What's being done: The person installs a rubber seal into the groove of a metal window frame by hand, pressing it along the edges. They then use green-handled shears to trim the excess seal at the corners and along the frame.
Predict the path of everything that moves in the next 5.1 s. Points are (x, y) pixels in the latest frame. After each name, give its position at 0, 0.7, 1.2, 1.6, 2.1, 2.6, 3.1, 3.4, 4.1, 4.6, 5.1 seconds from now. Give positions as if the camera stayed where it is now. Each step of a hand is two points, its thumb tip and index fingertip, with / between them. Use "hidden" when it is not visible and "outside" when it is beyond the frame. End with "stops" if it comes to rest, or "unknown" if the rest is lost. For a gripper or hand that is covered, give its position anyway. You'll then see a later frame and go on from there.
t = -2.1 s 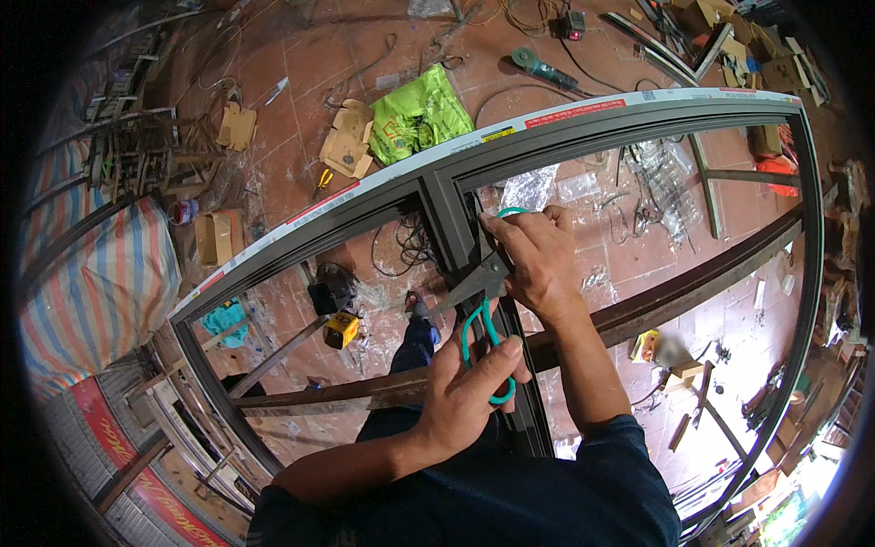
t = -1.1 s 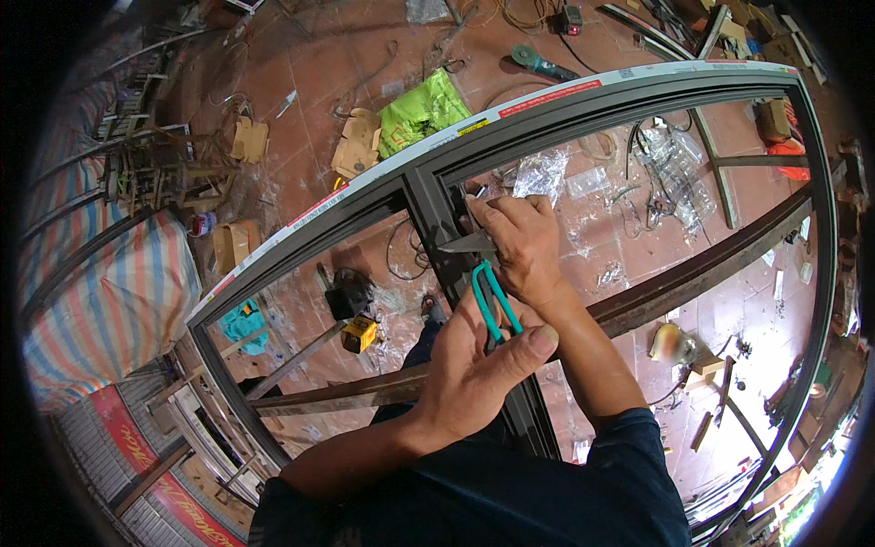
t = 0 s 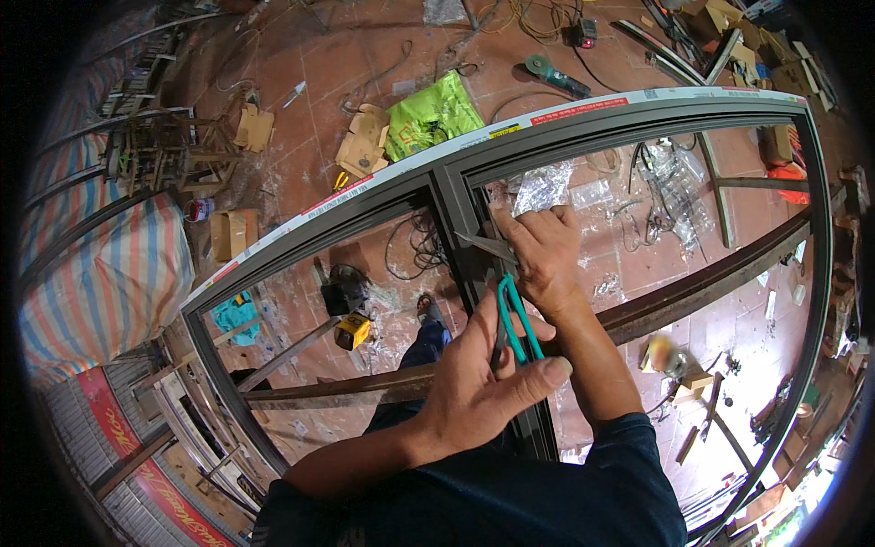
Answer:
green-handled shears: (509, 265) (507, 259) (505, 262) (502, 264) (506, 269) (498, 263) (496, 264) (497, 264) (494, 263) (550, 200) (554, 259)
black rubber seal strip: hidden hidden hidden hidden hidden hidden hidden hidden (448, 364) (377, 253) (378, 252)
left hand: (558, 365)/(531, 303) (555, 359)/(531, 301) (552, 359)/(529, 308) (541, 356)/(525, 304) (547, 377)/(532, 324) (528, 364)/(508, 293) (522, 366)/(503, 283) (526, 368)/(508, 298) (425, 286)/(434, 280) (355, 151)/(349, 163) (356, 153)/(348, 168)
right hand: (502, 242)/(495, 207) (506, 241)/(499, 204) (504, 242)/(498, 206) (503, 244)/(497, 209) (506, 242)/(499, 202) (499, 238)/(496, 205) (500, 243)/(494, 207) (498, 242)/(495, 208) (492, 250)/(496, 210) (507, 204)/(511, 204) (515, 233)/(513, 217)

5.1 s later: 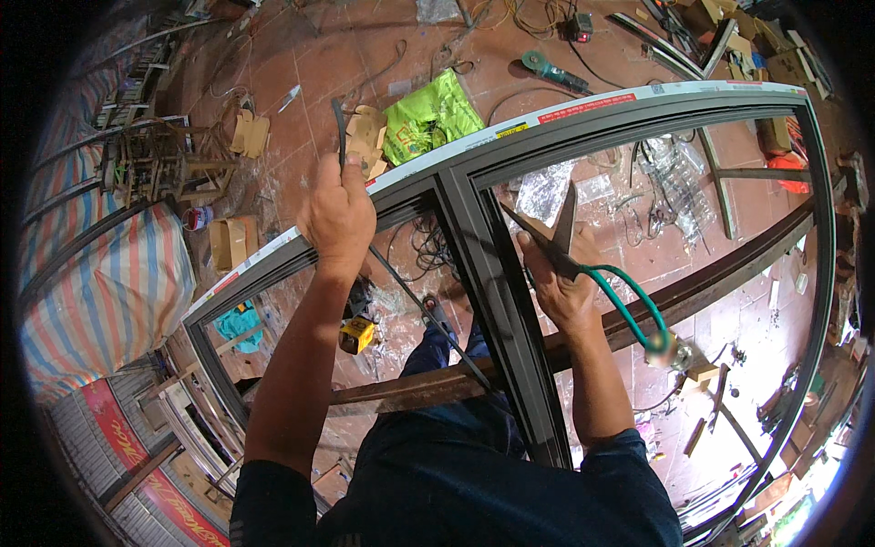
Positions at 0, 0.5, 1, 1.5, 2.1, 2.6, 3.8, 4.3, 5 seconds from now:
green-handled shears: (563, 260) (550, 242) (544, 217) (551, 247) (561, 243) (559, 238) (582, 235) (653, 254) (697, 330)
black rubber seal strip: (381, 258) (382, 260) (384, 255) (387, 256) (388, 257) (387, 255) (389, 257) (384, 257) (335, 299)
left hand: (354, 158)/(347, 172) (355, 156)/(348, 169) (360, 153)/(353, 167) (362, 157)/(353, 169) (364, 157)/(353, 169) (361, 156)/(352, 167) (364, 157)/(355, 169) (361, 153)/(353, 164) (293, 255)/(330, 238)
right hand: (523, 235)/(520, 219) (518, 229)/(518, 213) (513, 218)/(511, 199) (512, 224)/(515, 214) (523, 220)/(522, 211) (518, 211)/(519, 199) (535, 208)/(538, 197) (612, 223)/(605, 229) (675, 327)/(674, 299)

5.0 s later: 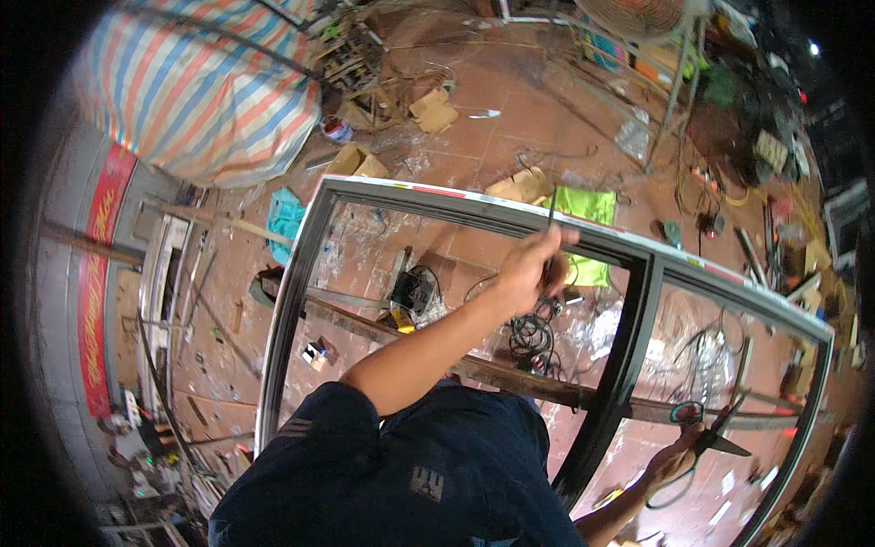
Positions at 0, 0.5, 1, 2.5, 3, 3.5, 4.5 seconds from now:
green-handled shears: (706, 440) (647, 355) (535, 347) (672, 282) stops
black rubber seal strip: (545, 273) (342, 344) (295, 378) (393, 356) (403, 383) (416, 359) (359, 281)
left hand: (554, 226)/(574, 238) (332, 327)/(362, 330) (287, 358)/(302, 352) (383, 357)/(391, 349) (389, 372)/(394, 379) (415, 355)/(419, 349) (387, 299)/(393, 290)
right hand: (693, 434)/(697, 419) (666, 373)/(649, 338) (550, 354)/(536, 337) (677, 283)/(704, 281) (515, 343)/(524, 339) (452, 322)/(461, 319) (327, 246)/(333, 251)

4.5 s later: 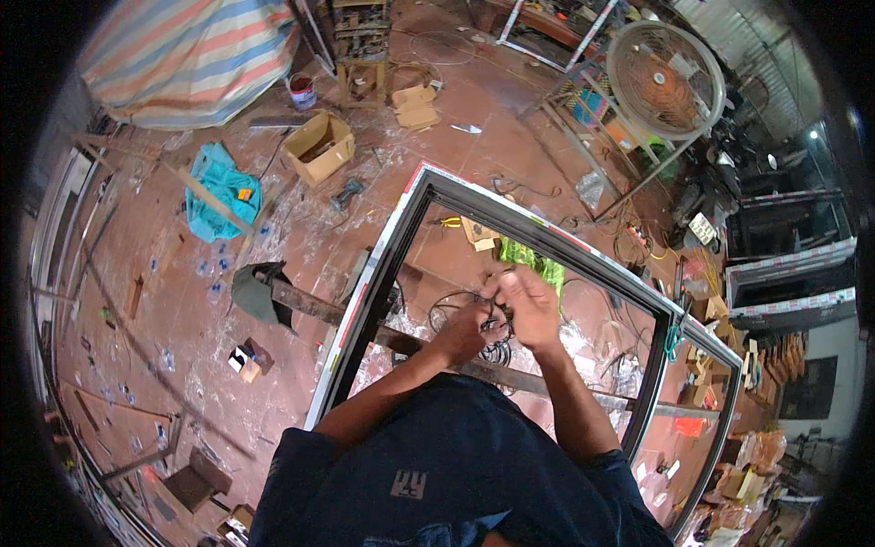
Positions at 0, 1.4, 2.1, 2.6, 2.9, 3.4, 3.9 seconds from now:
black rubber seal strip: (491, 312) (520, 291) (565, 290) (570, 289) stops
left hand: (498, 329)/(491, 318) (381, 271)/(384, 263) (461, 232)/(453, 232) (496, 245)/(482, 247) (495, 259)/(486, 255) (514, 260)/(509, 263) (533, 256)/(525, 258)
right hand: (509, 276)/(498, 279) (623, 314)/(617, 317) (622, 301)/(617, 304) (628, 303)/(619, 303) (625, 301)/(614, 305) (617, 297)/(603, 300) (617, 295)/(605, 298)

